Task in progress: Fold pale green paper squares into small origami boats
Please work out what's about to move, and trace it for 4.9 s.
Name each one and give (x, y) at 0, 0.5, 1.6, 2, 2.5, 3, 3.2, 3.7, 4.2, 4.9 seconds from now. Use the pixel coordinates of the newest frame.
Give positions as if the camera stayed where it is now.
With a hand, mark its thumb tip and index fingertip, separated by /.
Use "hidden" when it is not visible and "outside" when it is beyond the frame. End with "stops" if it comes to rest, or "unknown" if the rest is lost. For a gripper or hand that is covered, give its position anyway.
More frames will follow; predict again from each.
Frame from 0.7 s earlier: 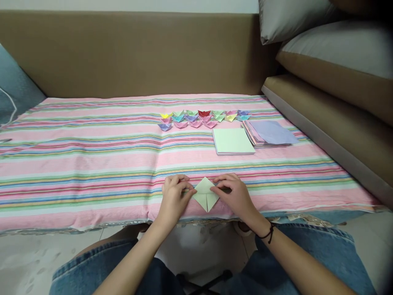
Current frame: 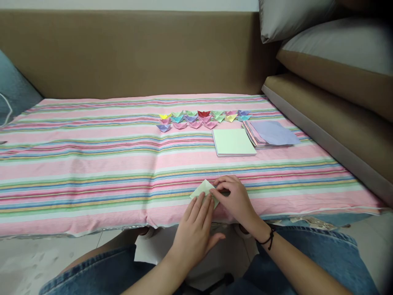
left hand: (225, 237)/(217, 201) (222, 233)/(210, 198) (195, 194)/(194, 184) (200, 195)/(198, 184) (199, 195)/(198, 188) (201, 196)/(199, 185) (195, 195)/(198, 184) (184, 192)/(196, 188) (208, 212)/(211, 198) (208, 211)/(205, 200)
right hand: (213, 189)/(216, 196) (212, 190)/(217, 196) (213, 189)/(216, 196) (213, 189)/(216, 196) (212, 189)/(216, 196) (213, 189)/(217, 196) (213, 189)/(216, 196) (212, 190)/(216, 196) (214, 189)/(216, 189) (212, 191)/(214, 186)

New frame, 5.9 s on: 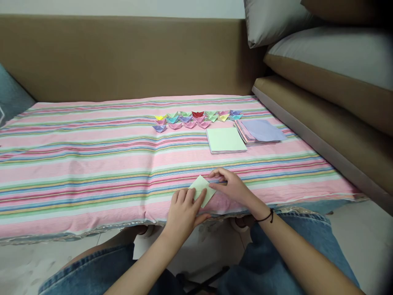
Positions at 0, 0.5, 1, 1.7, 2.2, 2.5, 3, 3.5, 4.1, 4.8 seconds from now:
left hand: (207, 214)/(206, 190) (202, 208)/(198, 192) (192, 204)/(190, 191) (195, 190)/(196, 189) (195, 191)/(196, 192) (190, 190)/(196, 190) (193, 194)/(198, 195) (196, 192)/(196, 191) (199, 193)/(195, 193) (196, 190)/(193, 192)
right hand: (212, 183)/(210, 177) (213, 186)/(210, 181) (218, 188)/(206, 184) (204, 205)/(201, 189) (203, 191)/(201, 187) (204, 189)/(200, 179) (207, 183)/(205, 169) (204, 189)/(201, 187) (203, 186)/(205, 188) (204, 184)/(207, 185)

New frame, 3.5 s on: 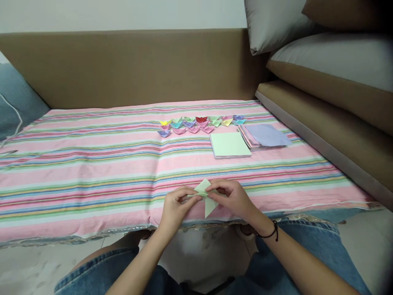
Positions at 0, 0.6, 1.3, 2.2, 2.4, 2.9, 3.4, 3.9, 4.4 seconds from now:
pale green folded paper: (206, 196) (208, 195) (211, 194) (212, 195) (212, 195) (212, 197) (210, 198) (210, 197) (215, 197)
left hand: (201, 197)/(200, 196) (204, 199)/(200, 199) (201, 195)/(198, 197) (202, 195)/(197, 198) (202, 195)/(193, 198) (209, 203)/(197, 188) (208, 200)/(194, 185) (206, 197)/(192, 186) (204, 190)/(203, 182)
right hand: (209, 194)/(206, 193) (208, 191)/(210, 194) (209, 189)/(212, 190) (209, 188)/(220, 183) stops

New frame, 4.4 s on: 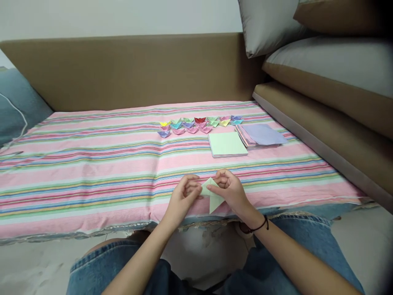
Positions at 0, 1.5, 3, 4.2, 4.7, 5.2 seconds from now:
pale green folded paper: (212, 193) (199, 169) (199, 172) (200, 177) (201, 177) (203, 179)
left hand: (201, 187)/(200, 179) (197, 179)/(193, 172) (197, 176)/(194, 179) (199, 178)/(194, 179) (199, 178)/(194, 181) (201, 180)/(196, 184)
right hand: (208, 185)/(217, 179) (208, 179)/(207, 183) (206, 177)/(205, 176) (205, 179)/(203, 173) (205, 179)/(206, 171) (204, 178)/(208, 166)

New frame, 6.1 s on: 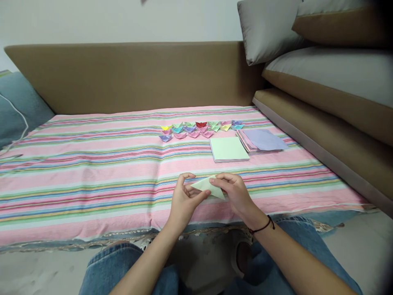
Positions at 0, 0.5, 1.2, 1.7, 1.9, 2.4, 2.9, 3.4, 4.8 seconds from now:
pale green folded paper: (208, 188) (210, 188) (213, 188) (210, 188) (205, 190) (203, 186) (192, 182) (199, 183) (214, 191)
left hand: (211, 191)/(195, 179) (210, 189)/(203, 189) (203, 185)/(204, 190) (199, 182)/(201, 178) (191, 179)/(194, 176) (201, 186)/(189, 176) (193, 181)/(185, 176) (200, 185)/(196, 177) (208, 198)/(207, 187)
right hand: (210, 179)/(215, 185) (211, 180)/(215, 186) (212, 180)/(217, 186) (210, 183)/(215, 185) (209, 187)/(212, 186) (209, 186)/(211, 183) (212, 179)/(207, 176) (202, 189)/(199, 181) (207, 194)/(206, 186)

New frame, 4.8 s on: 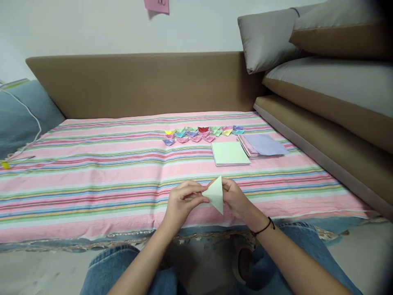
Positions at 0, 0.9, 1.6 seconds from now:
pale green folded paper: (215, 193) (205, 181) (203, 191)
left hand: (209, 199)/(209, 189) (201, 186)/(200, 186) (203, 188)/(197, 182)
right hand: (209, 196)/(208, 188) (205, 188)/(204, 184) (206, 190)/(207, 191)

